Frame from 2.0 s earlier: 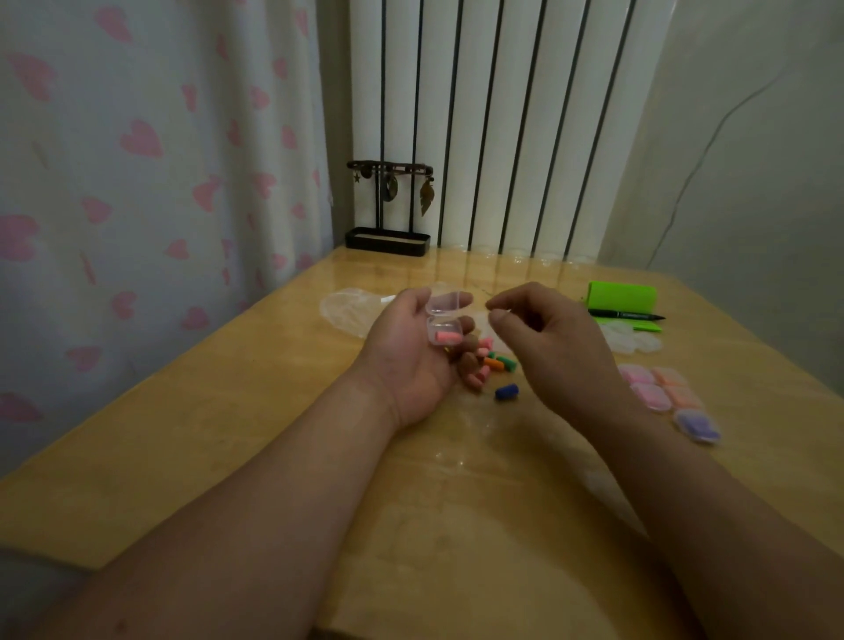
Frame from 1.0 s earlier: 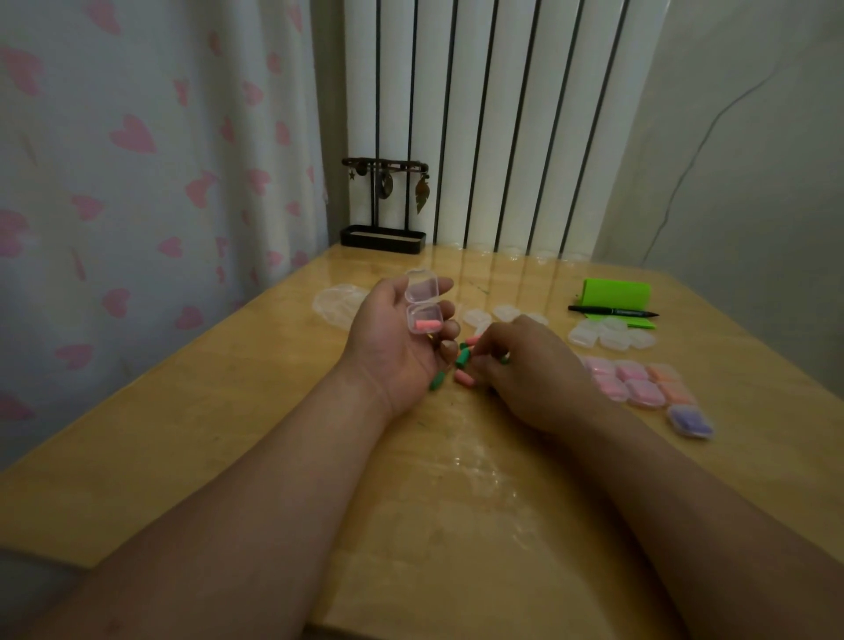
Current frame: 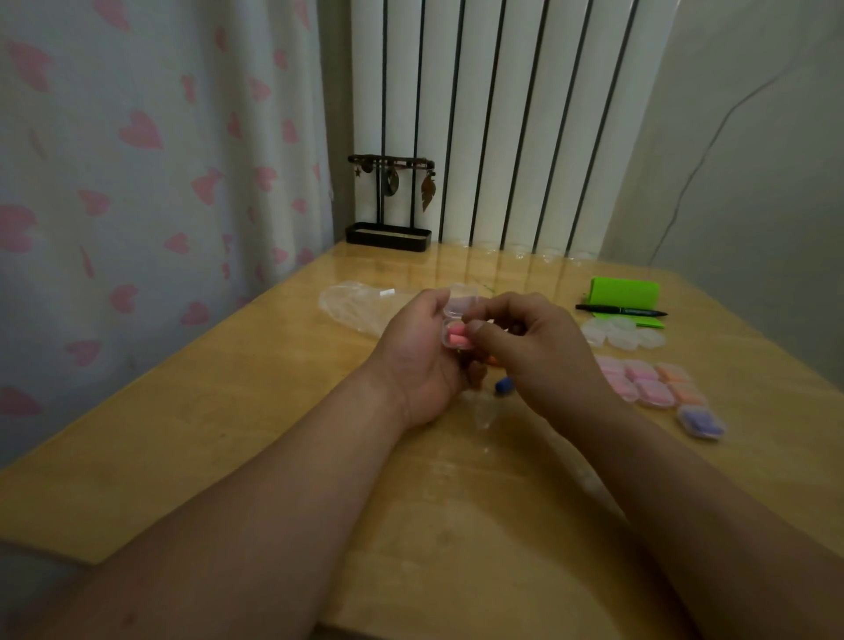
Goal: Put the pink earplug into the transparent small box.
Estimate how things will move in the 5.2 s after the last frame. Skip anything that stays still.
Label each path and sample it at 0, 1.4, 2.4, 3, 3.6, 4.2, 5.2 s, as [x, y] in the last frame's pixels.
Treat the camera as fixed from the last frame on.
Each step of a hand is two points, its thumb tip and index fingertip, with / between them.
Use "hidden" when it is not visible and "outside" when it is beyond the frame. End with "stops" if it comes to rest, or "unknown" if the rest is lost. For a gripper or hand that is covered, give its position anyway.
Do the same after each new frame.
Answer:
small transparent box: [458, 326] [455, 334] hidden [631, 343] [664, 414] stops
left hand: [445, 297]/[494, 315] [444, 290]/[493, 320] [491, 338]/[513, 337] [493, 315]/[497, 318] [495, 310]/[502, 315] [434, 286]/[439, 302] [520, 303]/[522, 277]
right hand: [459, 323]/[460, 316] [454, 350]/[464, 328] [480, 351]/[477, 313] [614, 352]/[613, 325] [648, 420]/[641, 393] [591, 335]/[582, 323] [524, 297]/[515, 299]

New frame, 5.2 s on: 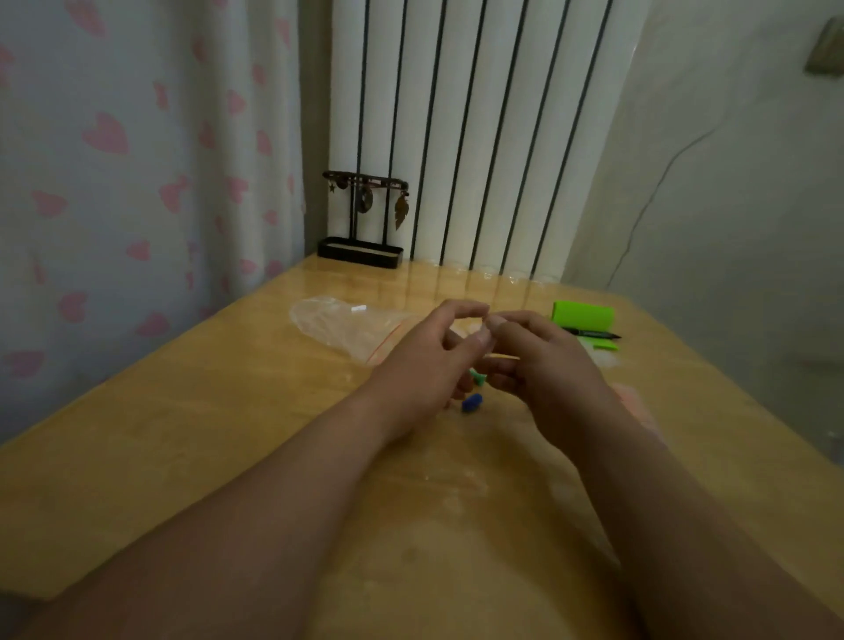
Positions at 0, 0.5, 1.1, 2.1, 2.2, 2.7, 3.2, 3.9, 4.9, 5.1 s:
small transparent box: hidden [472, 340] [463, 349] [391, 290] [378, 294] [391, 312] [428, 340] [435, 352] [395, 310] [400, 314]
pink earplug: [442, 397] [442, 397] [442, 397] [442, 397] [442, 397] [462, 363] [484, 326] [434, 366] [398, 331] [402, 336]
left hand: [487, 326]/[490, 301] [479, 326]/[497, 322] [448, 318]/[466, 329] [380, 264]/[427, 283] [369, 267]/[411, 286] [382, 285]/[420, 306] [413, 307]/[457, 331] [421, 313]/[461, 339] [388, 285]/[422, 300] [390, 289]/[426, 305]
right hand: [491, 320]/[483, 321] [485, 333]/[477, 340] [483, 339]/[472, 346] [496, 321]/[487, 327] [485, 332]/[475, 336] [432, 385]/[440, 383] [486, 318]/[489, 322] [435, 366]/[442, 365] [453, 367]/[440, 354] [460, 354]/[454, 344]

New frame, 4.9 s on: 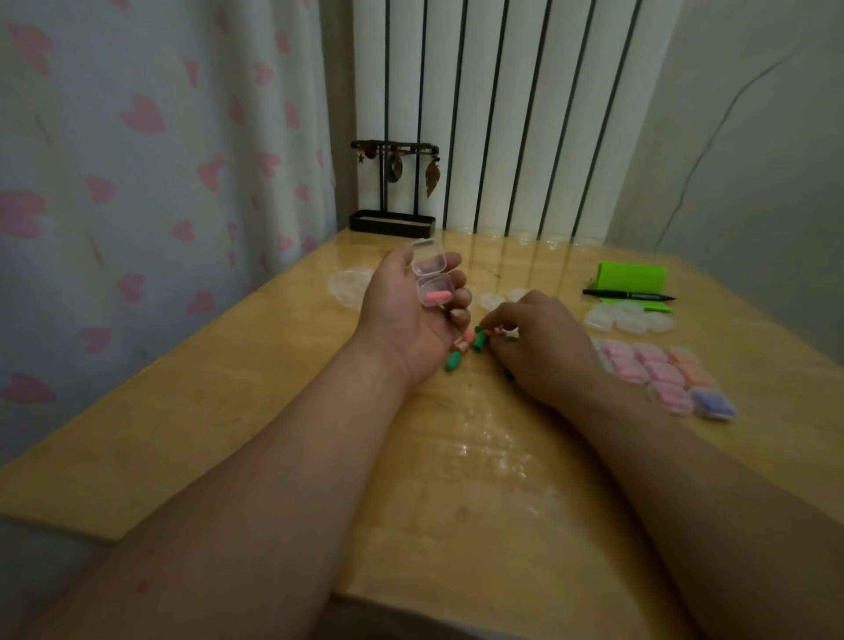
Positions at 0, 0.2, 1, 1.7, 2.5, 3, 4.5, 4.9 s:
small transparent box: [433, 276] [438, 280] [477, 317] [474, 317] [477, 322] [474, 326] [599, 313] [628, 378]
pink earplug: [438, 296] [442, 301] [481, 331] [476, 330] [481, 337] hidden hidden hidden
pink earplug: [496, 331] [494, 323] [486, 301] [476, 321] [479, 328] hidden hidden hidden
left hand: [426, 249]/[461, 263] [428, 253]/[466, 268] [460, 281]/[503, 300] [461, 282]/[504, 302] [463, 278]/[506, 308] [461, 281]/[498, 310] [512, 294]/[512, 305] [515, 302]/[517, 313]
right hand: [494, 332]/[480, 320] [501, 319]/[494, 308] [497, 300]/[498, 297] [481, 318]/[488, 313] [522, 266]/[494, 279] [468, 336]/[474, 314] [591, 316]/[591, 288] [624, 383]/[619, 355]

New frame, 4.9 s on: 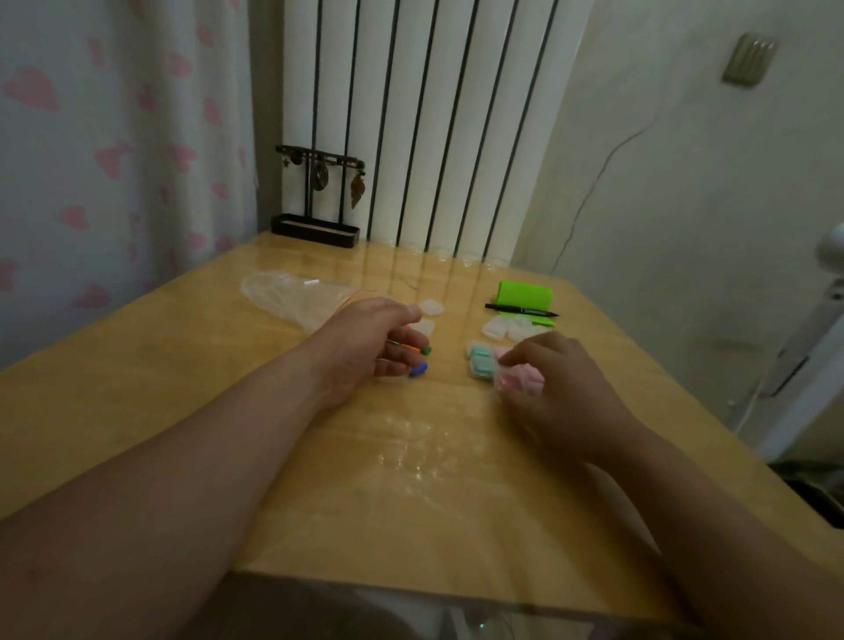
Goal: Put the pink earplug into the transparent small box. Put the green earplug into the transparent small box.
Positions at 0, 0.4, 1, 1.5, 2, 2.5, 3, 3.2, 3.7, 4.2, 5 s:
small transparent box: [494, 329] [494, 329] [494, 329] [470, 305] [444, 280] [408, 315] [419, 318] [417, 313] hidden hidden [397, 325]
left hand: [416, 310]/[419, 320] [415, 310]/[419, 321] [410, 302]/[414, 310] [400, 297]/[409, 306] [397, 295]/[408, 303] [403, 299]/[412, 300] [420, 313]/[426, 302] [416, 300]/[424, 296] [412, 290]/[429, 300] [413, 285]/[411, 299] [411, 300]/[426, 318]
right hand: [504, 383]/[502, 359] [503, 391]/[505, 367] [507, 328]/[504, 311] [488, 332]/[486, 328] [438, 281]/[439, 268] [410, 309]/[418, 278] [423, 300]/[421, 309] [421, 304]/[420, 309] [420, 292]/[406, 301] [415, 296]/[400, 302] [425, 290]/[405, 287]

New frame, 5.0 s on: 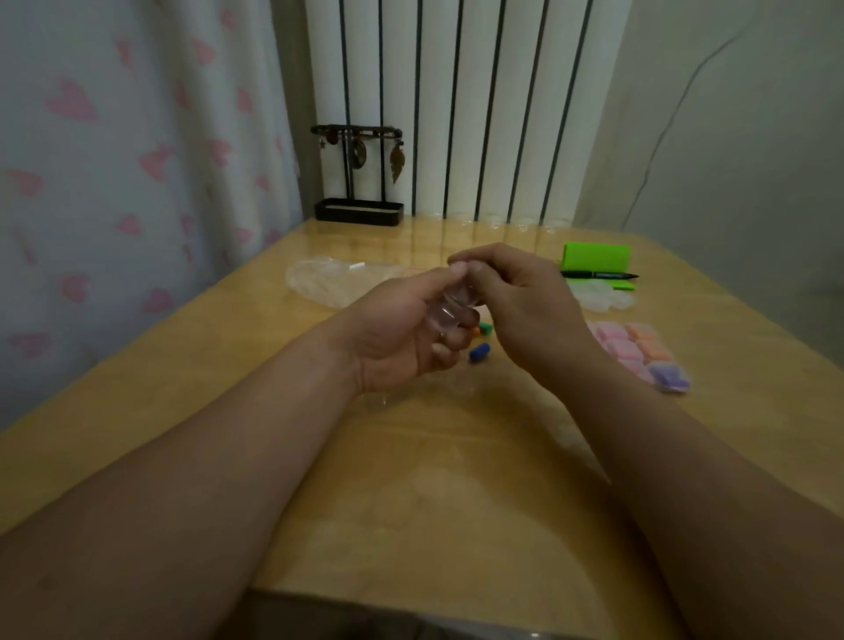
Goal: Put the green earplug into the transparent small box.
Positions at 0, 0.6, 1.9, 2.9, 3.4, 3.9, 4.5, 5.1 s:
small transparent box: [451, 305] [374, 260] [421, 291] [367, 247] [395, 265] [444, 306] [445, 306] [448, 294]
green earplug: [407, 345] [407, 345] [416, 303] [369, 270] [396, 284] [444, 319] [444, 321] hidden
green earplug: hidden hidden hidden [394, 344] [451, 288] [454, 270] [444, 312] hidden
left hand: [466, 274]/[484, 293] [372, 238]/[402, 253] [408, 257]/[449, 270] [360, 230]/[395, 243] [379, 242]/[424, 259] [425, 271]/[472, 294] [422, 271]/[473, 298] [445, 284]/[469, 288]
right hand: [480, 261]/[458, 260] [402, 341]/[398, 323] [423, 298]/[413, 286] [397, 336]/[394, 329] [458, 287]/[453, 277] [464, 272]/[457, 263] [468, 267]/[463, 258] [438, 306]/[450, 264]

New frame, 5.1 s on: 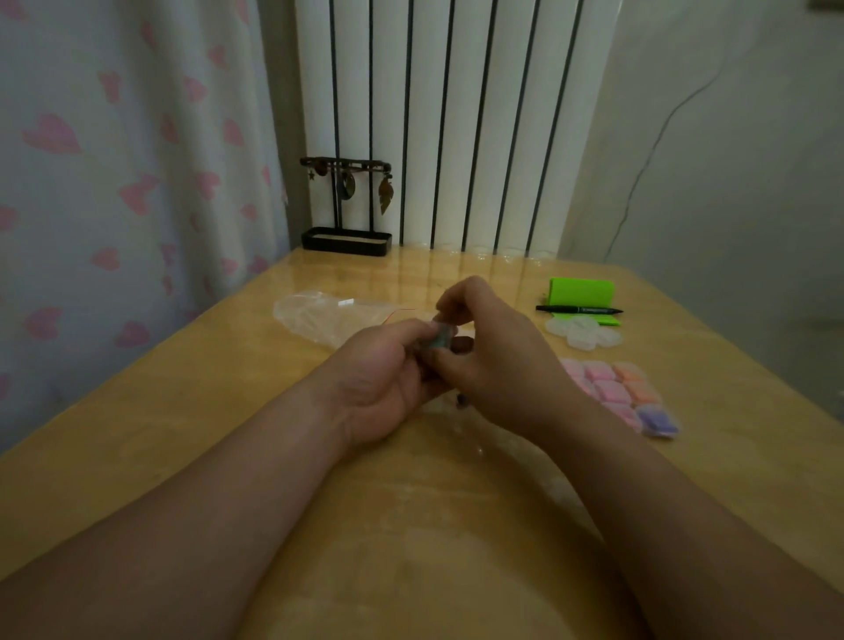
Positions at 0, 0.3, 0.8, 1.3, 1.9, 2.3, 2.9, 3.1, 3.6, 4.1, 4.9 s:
small transparent box: [437, 337] [439, 346] [444, 350] [533, 319] [550, 404] [554, 413] stops
left hand: [433, 327]/[457, 329] [441, 337]/[459, 336] [442, 344]/[457, 340] [440, 312]/[439, 302] [441, 319]/[446, 309] [436, 314]/[444, 304] [408, 221]/[434, 226] [392, 223]/[415, 226] [383, 238]/[403, 239] [463, 290]/[476, 275] [460, 305]/[482, 304]
right hand: [426, 350]/[438, 307] [425, 360]/[424, 298] [428, 358]/[419, 319] [517, 328]/[519, 299] [537, 419]/[525, 384] [552, 368]/[553, 347] [542, 242]/[530, 253] [511, 265]/[494, 266] [470, 322]/[463, 308] [470, 289]/[463, 288] [470, 302]/[471, 313]

